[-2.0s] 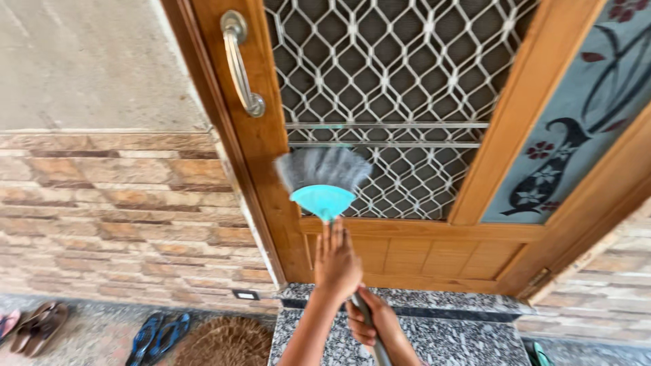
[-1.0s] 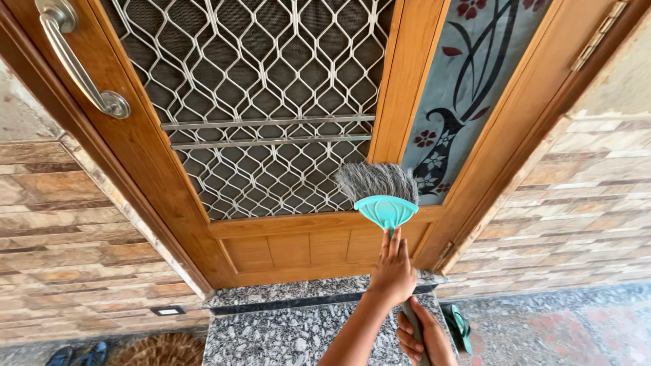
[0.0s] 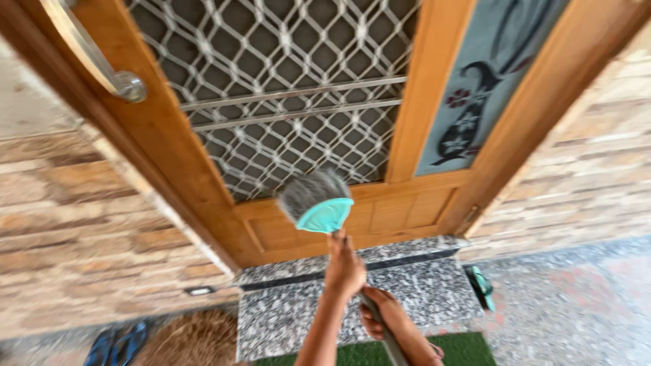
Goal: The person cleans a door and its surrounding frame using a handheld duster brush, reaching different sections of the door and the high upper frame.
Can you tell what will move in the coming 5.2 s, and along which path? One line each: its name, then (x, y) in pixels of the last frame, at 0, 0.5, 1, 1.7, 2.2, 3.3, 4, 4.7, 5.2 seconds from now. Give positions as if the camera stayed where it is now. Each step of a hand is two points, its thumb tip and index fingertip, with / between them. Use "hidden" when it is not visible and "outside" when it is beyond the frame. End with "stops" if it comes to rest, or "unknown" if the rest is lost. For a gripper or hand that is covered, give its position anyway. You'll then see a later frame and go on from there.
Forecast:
long-handled teal duster brush: (340, 244) (424, 250) (257, 276) (392, 237) (365, 230) (439, 245) (287, 292) (363, 365) (357, 341)
left hand: (356, 257)/(344, 236) (440, 264)/(429, 241) (281, 278)/(269, 263) (411, 250)/(397, 233) (382, 236)/(368, 216) (448, 257)/(441, 239) (301, 289)/(288, 274) outside (362, 364)/(348, 340)
right hand: (369, 289)/(371, 310) (444, 297)/(444, 323) (293, 306)/(286, 326) (417, 277)/(418, 303) (384, 270)/(384, 290) (456, 284)/(454, 308) (314, 315)/(302, 328) outside (348, 339)/(341, 340)

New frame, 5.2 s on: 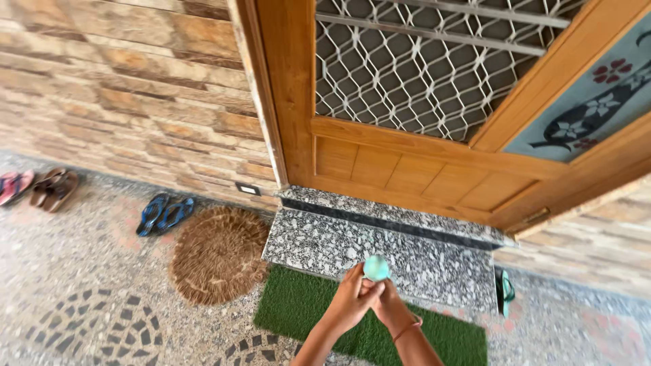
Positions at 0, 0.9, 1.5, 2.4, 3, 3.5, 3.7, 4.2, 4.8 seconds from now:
long-handled teal duster brush: (375, 272) (309, 296) (284, 289) hidden hidden hidden hidden hidden hidden
left hand: (380, 285)/(372, 264) (267, 348)/(268, 341) outside/(204, 358) unknown
right hand: (365, 271)/(357, 272) (352, 291)/(355, 280) (270, 335)/(265, 282) outside/(19, 321) unknown

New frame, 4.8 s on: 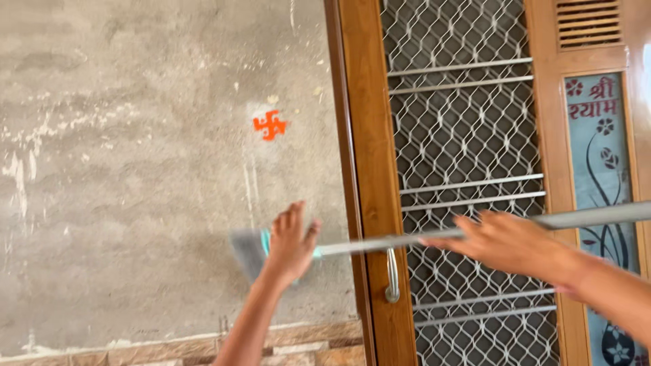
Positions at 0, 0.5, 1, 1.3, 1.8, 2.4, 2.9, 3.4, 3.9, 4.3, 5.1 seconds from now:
long-handled teal duster brush: (417, 240) (500, 70) (500, 104) (468, 83) (496, 22) outside outside outside outside outside outside
left hand: (318, 220)/(301, 200) (351, 175)/(330, 148) (472, 77)/(442, 70) (458, 58)/(446, 57) (493, 1)/outside (470, 26)/(448, 1) (467, 36)/(449, 10) (468, 45)/(452, 21) (475, 57)/(457, 32) (518, 64)/(496, 40) (638, 116)/(614, 87)
right hand: (475, 231)/(422, 234) (527, 126)/(521, 88) (496, 109)/(505, 72) (481, 139)/(501, 96) (525, 163)/(536, 131) (544, 17)/outside (618, 14)/(616, 9) (543, 32)/(532, 5) outside outside outside

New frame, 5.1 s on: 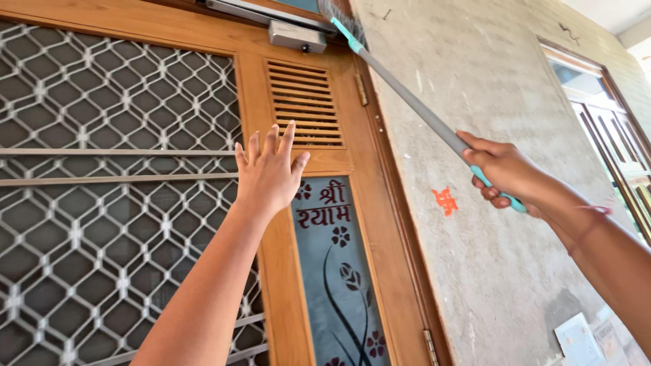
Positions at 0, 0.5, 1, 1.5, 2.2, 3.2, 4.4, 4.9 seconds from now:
long-handled teal duster brush: (422, 110) (381, 86) (384, 135) (376, 229) outside outside hidden hidden
left hand: (306, 154)/(289, 122) (317, 160)/(301, 132) (333, 175)/(316, 149) (390, 308)/(374, 260) outside unknown
right hand: (462, 152)/(456, 134) (407, 106)/(401, 97) (410, 180)/(404, 183) outside outside unknown

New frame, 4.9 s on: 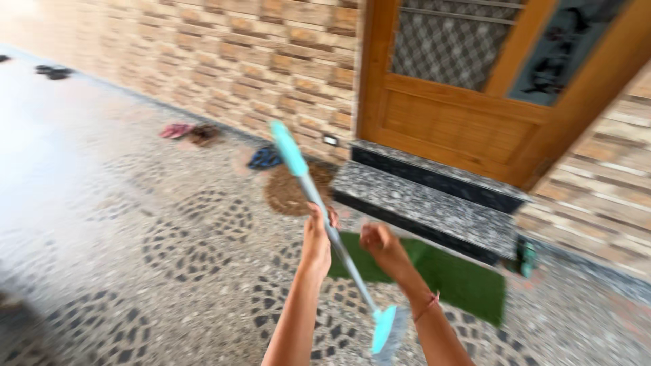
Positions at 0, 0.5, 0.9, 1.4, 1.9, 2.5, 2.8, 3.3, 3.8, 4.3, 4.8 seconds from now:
long-handled teal duster brush: (339, 247) (269, 260) (254, 261) (268, 255) (276, 243) (289, 228) (298, 203) (280, 196) (297, 173) (293, 177) (286, 179)
left hand: (310, 204)/(330, 219) (193, 248)/(170, 256) (256, 247)/(251, 252) (234, 280)/(250, 304) (288, 242)/(274, 232) (292, 227)/(291, 229) (308, 219)/(302, 219) (277, 205)/(275, 206) (302, 197)/(299, 200) (297, 202)/(292, 204) (297, 195)/(297, 200)
right hand: (357, 237)/(360, 226) (306, 254)/(315, 272) (260, 243)/(281, 257) (326, 183)/(322, 192) (291, 198)/(286, 203) (281, 181)/(293, 195) (288, 170)/(296, 181) (275, 171)/(281, 173) (296, 149)/(296, 154) (294, 174)/(290, 168) (288, 178)/(287, 182)

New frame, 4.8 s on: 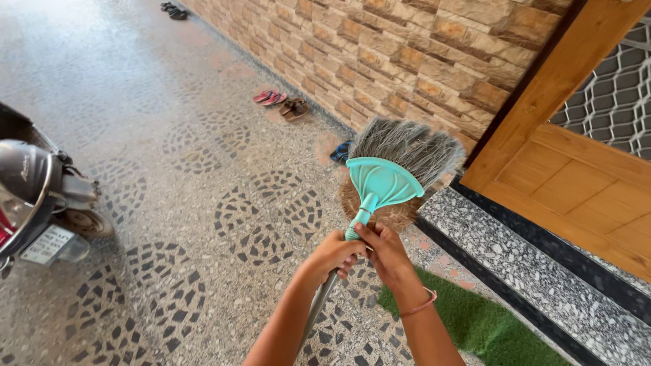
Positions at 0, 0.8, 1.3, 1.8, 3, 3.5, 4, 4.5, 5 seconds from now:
long-handled teal duster brush: (356, 226) (249, 291) outside outside outside outside outside outside outside
left hand: (362, 249)/(360, 254) (268, 302)/(269, 310) outside outside outside outside outside outside outside
right hand: (359, 226)/(356, 229) (250, 279)/(246, 284) outside outside outside outside outside outside outside

